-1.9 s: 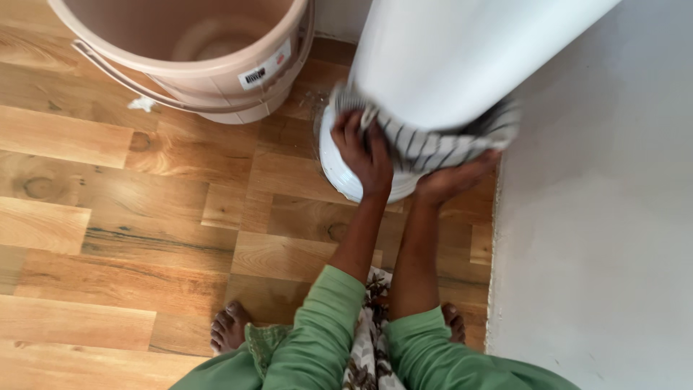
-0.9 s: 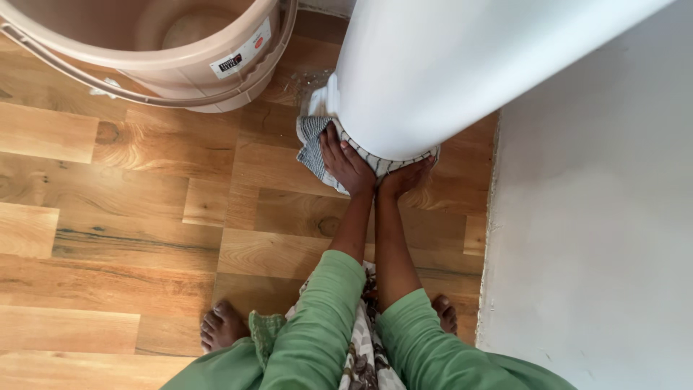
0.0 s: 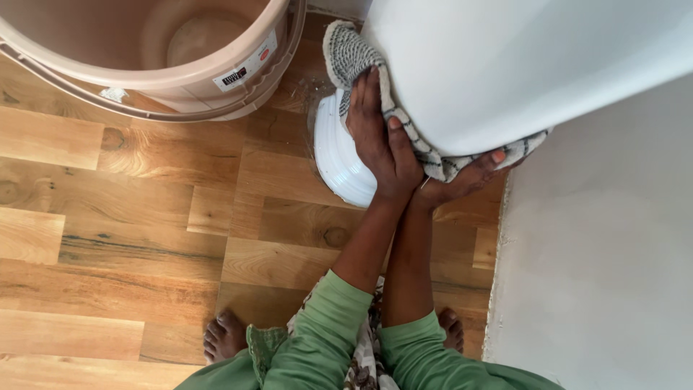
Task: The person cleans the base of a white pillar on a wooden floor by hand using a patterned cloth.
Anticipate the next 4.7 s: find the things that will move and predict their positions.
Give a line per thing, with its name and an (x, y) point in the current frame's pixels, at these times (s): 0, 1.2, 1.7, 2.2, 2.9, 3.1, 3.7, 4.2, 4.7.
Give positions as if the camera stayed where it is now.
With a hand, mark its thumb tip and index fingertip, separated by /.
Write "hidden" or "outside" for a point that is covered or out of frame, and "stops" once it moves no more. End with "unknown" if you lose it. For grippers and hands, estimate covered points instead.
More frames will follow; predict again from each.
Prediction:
striped grey and white cloth: (431, 161) (444, 173) (385, 173) (445, 150) (415, 168) (407, 171) (400, 169) (453, 146) (428, 141)
left hand: (390, 117)/(371, 73) (407, 115)/(389, 68) (356, 147)/(347, 123) (404, 103)/(385, 71) (379, 136)/(361, 101) (375, 143)/(356, 115) (370, 145)/(352, 119) (389, 82)/(374, 46) (394, 74)/(385, 41)
right hand: (445, 157)/(500, 154) (458, 169)/(518, 171) (442, 171)/(450, 166) (497, 161)/(525, 133) (468, 173)/(493, 160) (460, 168)/(482, 157) (451, 158)/(466, 150) (548, 150)/(553, 115) (460, 150)/(479, 134)

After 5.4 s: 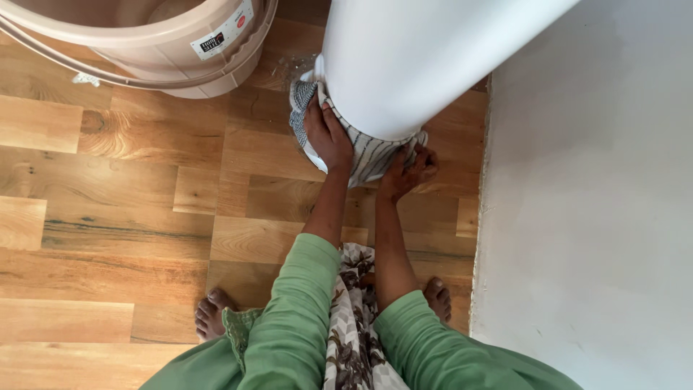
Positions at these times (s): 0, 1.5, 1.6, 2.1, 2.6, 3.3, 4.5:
striped grey and white cloth: (366, 153) (372, 146) (375, 146) (366, 146) (388, 112) (366, 126) (435, 116)
left hand: (325, 106)/(318, 92) (345, 128)/(325, 105) (345, 132)/(326, 110) (341, 132)/(320, 118) (341, 42)/(333, 6) (333, 60)/(328, 42) (399, 82)/(367, 27)
right hand: (409, 147)/(422, 142) (423, 135)/(436, 130) (422, 138)/(435, 133) (397, 147)/(406, 144) (427, 118)/(477, 115) (367, 143)/(418, 150) (484, 112)/(533, 109)

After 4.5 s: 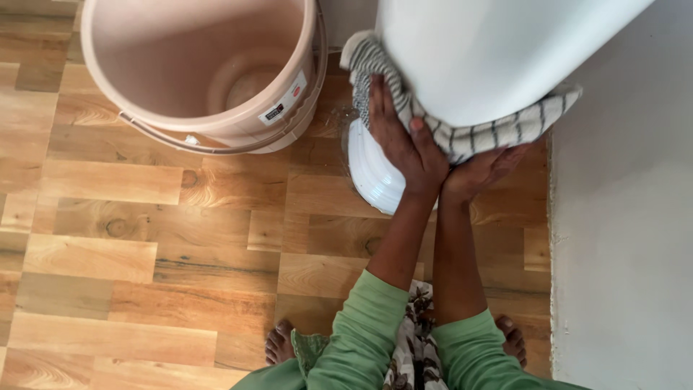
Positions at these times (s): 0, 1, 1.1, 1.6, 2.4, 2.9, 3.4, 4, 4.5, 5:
striped grey and white cloth: (455, 141) (414, 177) (413, 175) (433, 135) (413, 179) (420, 189) (462, 146) (418, 171) (433, 167) (439, 140)
left hand: (413, 118)/(384, 78) (392, 164)/(373, 146) (387, 165)/(367, 153) (377, 111)/(361, 87) (379, 138)/(373, 122) (391, 183)/(371, 165) (418, 116)/(391, 95) (385, 142)/(370, 131) (361, 127)/(356, 120) (323, 131)/(305, 111)
right hand: (506, 132)/(559, 124) (458, 175)/(478, 167) (450, 176)/(469, 167) (475, 142)/(499, 120) (484, 168)/(502, 166) (462, 175)/(472, 169) (506, 145)/(523, 127) (459, 156)/(472, 146) (514, 151)/(530, 147) (586, 146)/(598, 155)

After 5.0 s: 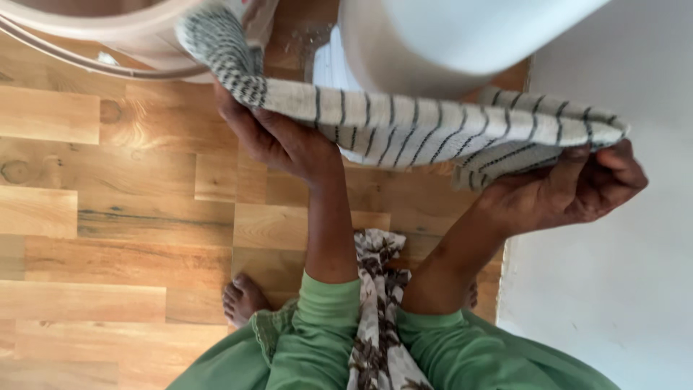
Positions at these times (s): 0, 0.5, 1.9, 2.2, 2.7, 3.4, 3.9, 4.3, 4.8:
striped grey and white cloth: (406, 125) (387, 144) (385, 141) (384, 138) (365, 141) (340, 128) (324, 86) (401, 155) (324, 62)
left hand: (255, 101)/(227, 71) (337, 72)/(329, 45) (335, 91)/(328, 62) (336, 98)/(331, 77) (354, 124)/(340, 107) (325, 144)/(320, 137) (390, 156)/(361, 152) (441, 186)/(427, 177) (345, 143)/(329, 129)
right hand: (579, 142)/(590, 155) (466, 107)/(486, 96) (459, 109)/(473, 105) (448, 113)/(463, 109) (394, 144)/(414, 138) (330, 68)/(323, 42) (329, 135)/(317, 123) (415, 178)/(399, 174) (339, 121)/(327, 91)

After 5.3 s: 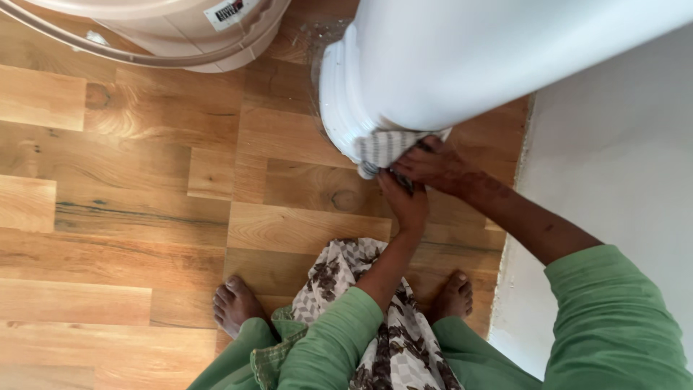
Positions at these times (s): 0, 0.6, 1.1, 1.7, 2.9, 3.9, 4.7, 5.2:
striped grey and white cloth: (390, 146) (426, 142) (394, 148) (373, 169) (386, 121) (410, 138) (404, 142) (387, 162)
left hand: (415, 177)/(387, 160) (378, 148)/(353, 138) (359, 129)/(337, 105) (361, 162)/(342, 141) (361, 119)/(358, 84) (388, 154)/(370, 136) (374, 123)/(349, 108) (366, 157)/(353, 146)
right hand: (406, 161)/(386, 156) (486, 127)/(491, 108) (437, 109)/(448, 89) (398, 159)/(429, 144) (396, 144)/(389, 135) (473, 154)/(470, 142) (475, 128)/(502, 113) (443, 148)/(467, 137)

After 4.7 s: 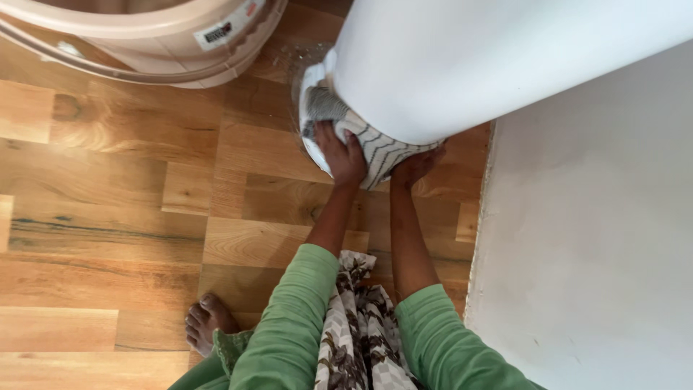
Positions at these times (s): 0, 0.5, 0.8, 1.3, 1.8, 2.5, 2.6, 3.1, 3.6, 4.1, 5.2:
striped grey and white cloth: (376, 148) (360, 168) (370, 145) (377, 136) (354, 137) (433, 90) (417, 121) (351, 128) (425, 128) (361, 122) (428, 106)
left hand: (347, 130)/(322, 115) (340, 164)/(327, 153) (349, 136)/(337, 118) (372, 127)/(365, 110) (353, 138)/(341, 123) (423, 87)/(418, 68) (399, 98)/(397, 80) (351, 129)/(343, 116) (401, 119)/(387, 97) (376, 115)/(365, 99) (440, 106)/(401, 67)
right hand: (441, 135)/(466, 122) (412, 154)/(435, 144) (452, 148)/(483, 131) (437, 123)/(473, 119) (430, 128)/(464, 127) (530, 116)/(593, 95) (491, 120)/(545, 109) (435, 129)/(468, 128) (486, 147)/(528, 131) (431, 131)/(472, 130) (500, 126)/(576, 116)

